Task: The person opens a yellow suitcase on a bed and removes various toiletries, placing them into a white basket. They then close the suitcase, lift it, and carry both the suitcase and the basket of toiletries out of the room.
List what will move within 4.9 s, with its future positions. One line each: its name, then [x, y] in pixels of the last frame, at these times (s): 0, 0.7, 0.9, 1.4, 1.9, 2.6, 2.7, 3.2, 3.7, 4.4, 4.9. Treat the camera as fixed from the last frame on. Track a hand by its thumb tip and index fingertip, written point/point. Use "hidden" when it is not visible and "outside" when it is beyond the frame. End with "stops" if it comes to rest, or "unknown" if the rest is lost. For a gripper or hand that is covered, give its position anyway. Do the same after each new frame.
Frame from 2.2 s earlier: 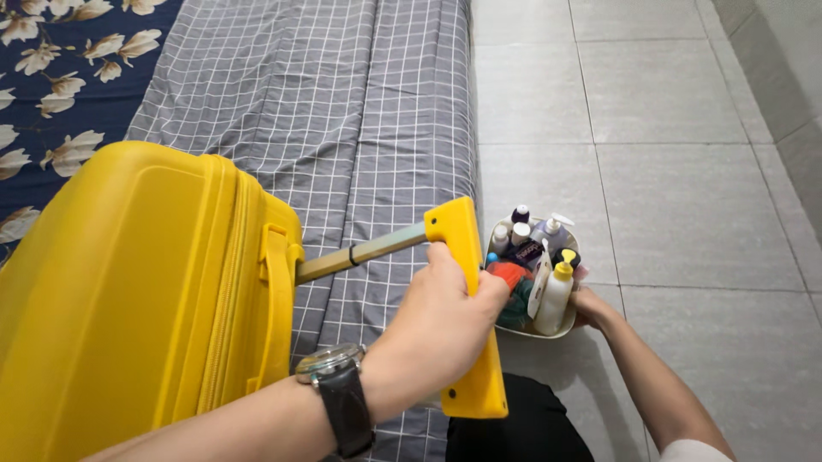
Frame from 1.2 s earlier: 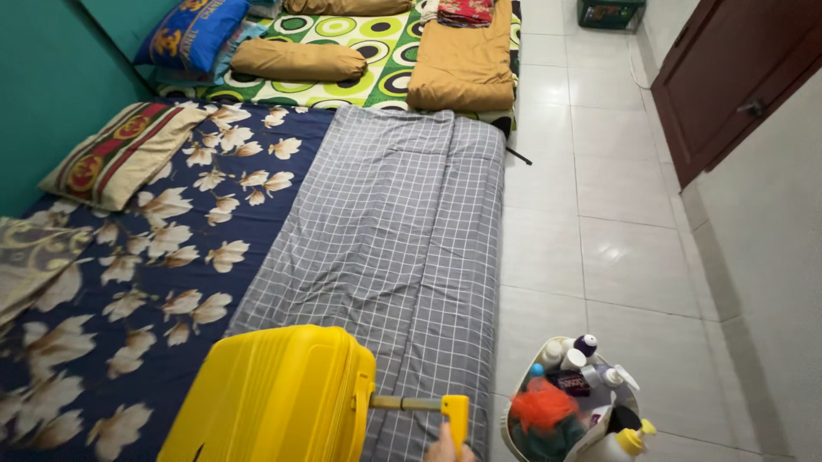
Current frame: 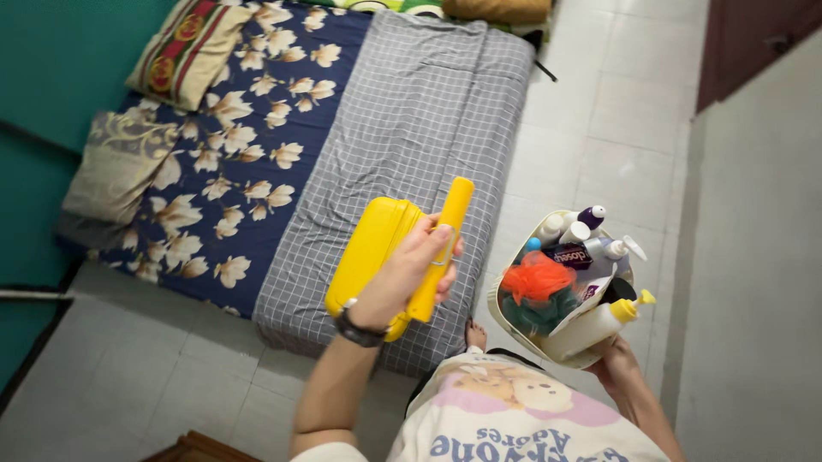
yellow hard-shell suitcase: [379, 267] [402, 221] [408, 227] [407, 229] [409, 228] [419, 238] [422, 237] [437, 222] [504, 164] [608, 47] [634, 36]
white basket of toiletries: [568, 290] [625, 314] [627, 292] [640, 251] [628, 251] [615, 237] [610, 235] [618, 239] [673, 189] [744, 136] [772, 111]
left hand: [445, 232]/[454, 231] [456, 194]/[460, 200] [447, 220]/[449, 224] [443, 236]/[436, 232] [445, 246]/[441, 233] [460, 258]/[448, 240] [464, 260]/[449, 235] [481, 240]/[464, 207] [541, 191]/[527, 145] [623, 81]/[624, 50] [654, 55]/[653, 45]
right hand: [593, 334]/[587, 323] [642, 365]/[639, 354] [653, 344]/[648, 335] [669, 301]/[661, 287] [659, 292]/[649, 287] [635, 280]/[629, 275] [630, 280]/[626, 274] [633, 284]/[631, 277] [698, 226]/[692, 223] [751, 171]/[750, 171] [772, 137]/[778, 138]

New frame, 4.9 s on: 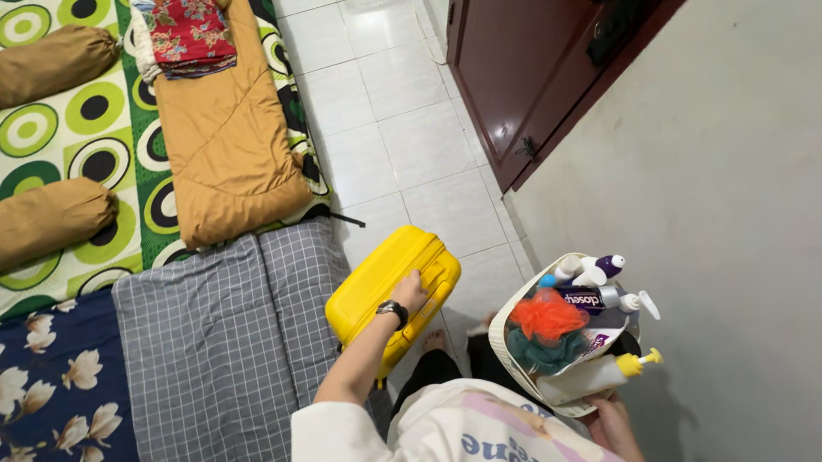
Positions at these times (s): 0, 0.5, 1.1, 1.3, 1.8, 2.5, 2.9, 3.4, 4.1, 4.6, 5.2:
yellow hard-shell suitcase: [392, 293] [414, 243] [413, 259] [411, 254] stops
white basket of toiletries: [568, 334] [565, 290] [551, 246] [533, 232] [494, 230] [416, 272] [416, 273] [417, 268] [413, 264] stops
dark red wooden door: [539, 71] [539, 71] [539, 71] [539, 71] [539, 71] [539, 71] [539, 71] [539, 71] [539, 71] [577, 1] [549, 5]
left hand: [426, 290]/[419, 273] [431, 258]/[430, 238] [438, 261]/[430, 248] [449, 233]/[436, 225] [454, 230]/[457, 214] [387, 290]/[372, 275] [390, 298]/[369, 282] [393, 294]/[376, 280] [392, 288]/[372, 273] stops
right hand: [585, 391]/[590, 368] [593, 333]/[591, 318] [587, 280]/[582, 269] [573, 262]/[568, 249] [538, 242]/[527, 225] [447, 268]/[434, 256] [452, 255]/[438, 231] [499, 156]/[473, 140] [613, 25]/[606, 43] [599, 33]/[591, 45] [529, 42]/[520, 58]

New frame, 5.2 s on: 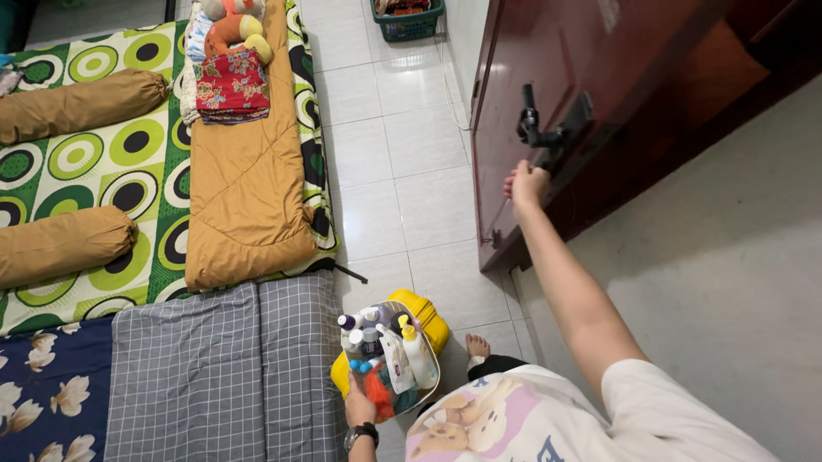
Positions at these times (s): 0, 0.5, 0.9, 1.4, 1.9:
yellow hard-shell suitcase: [389, 346] [389, 346] [392, 347] [386, 334] [373, 331]
white basket of toiletries: [390, 358] [392, 352] [406, 353] [399, 357] [436, 337]
dark red wooden door: [555, 109] [486, 135] [454, 130] [412, 103] [380, 88]
left hand: [368, 384]/[347, 363] [366, 383]/[352, 359] [363, 380]/[360, 359] [382, 367]/[371, 361] [401, 344]/[394, 336]
right hand: [523, 160]/[513, 173] [421, 325]/[423, 300] [434, 348]/[422, 330] [427, 341]/[427, 333] [470, 334]/[465, 322]

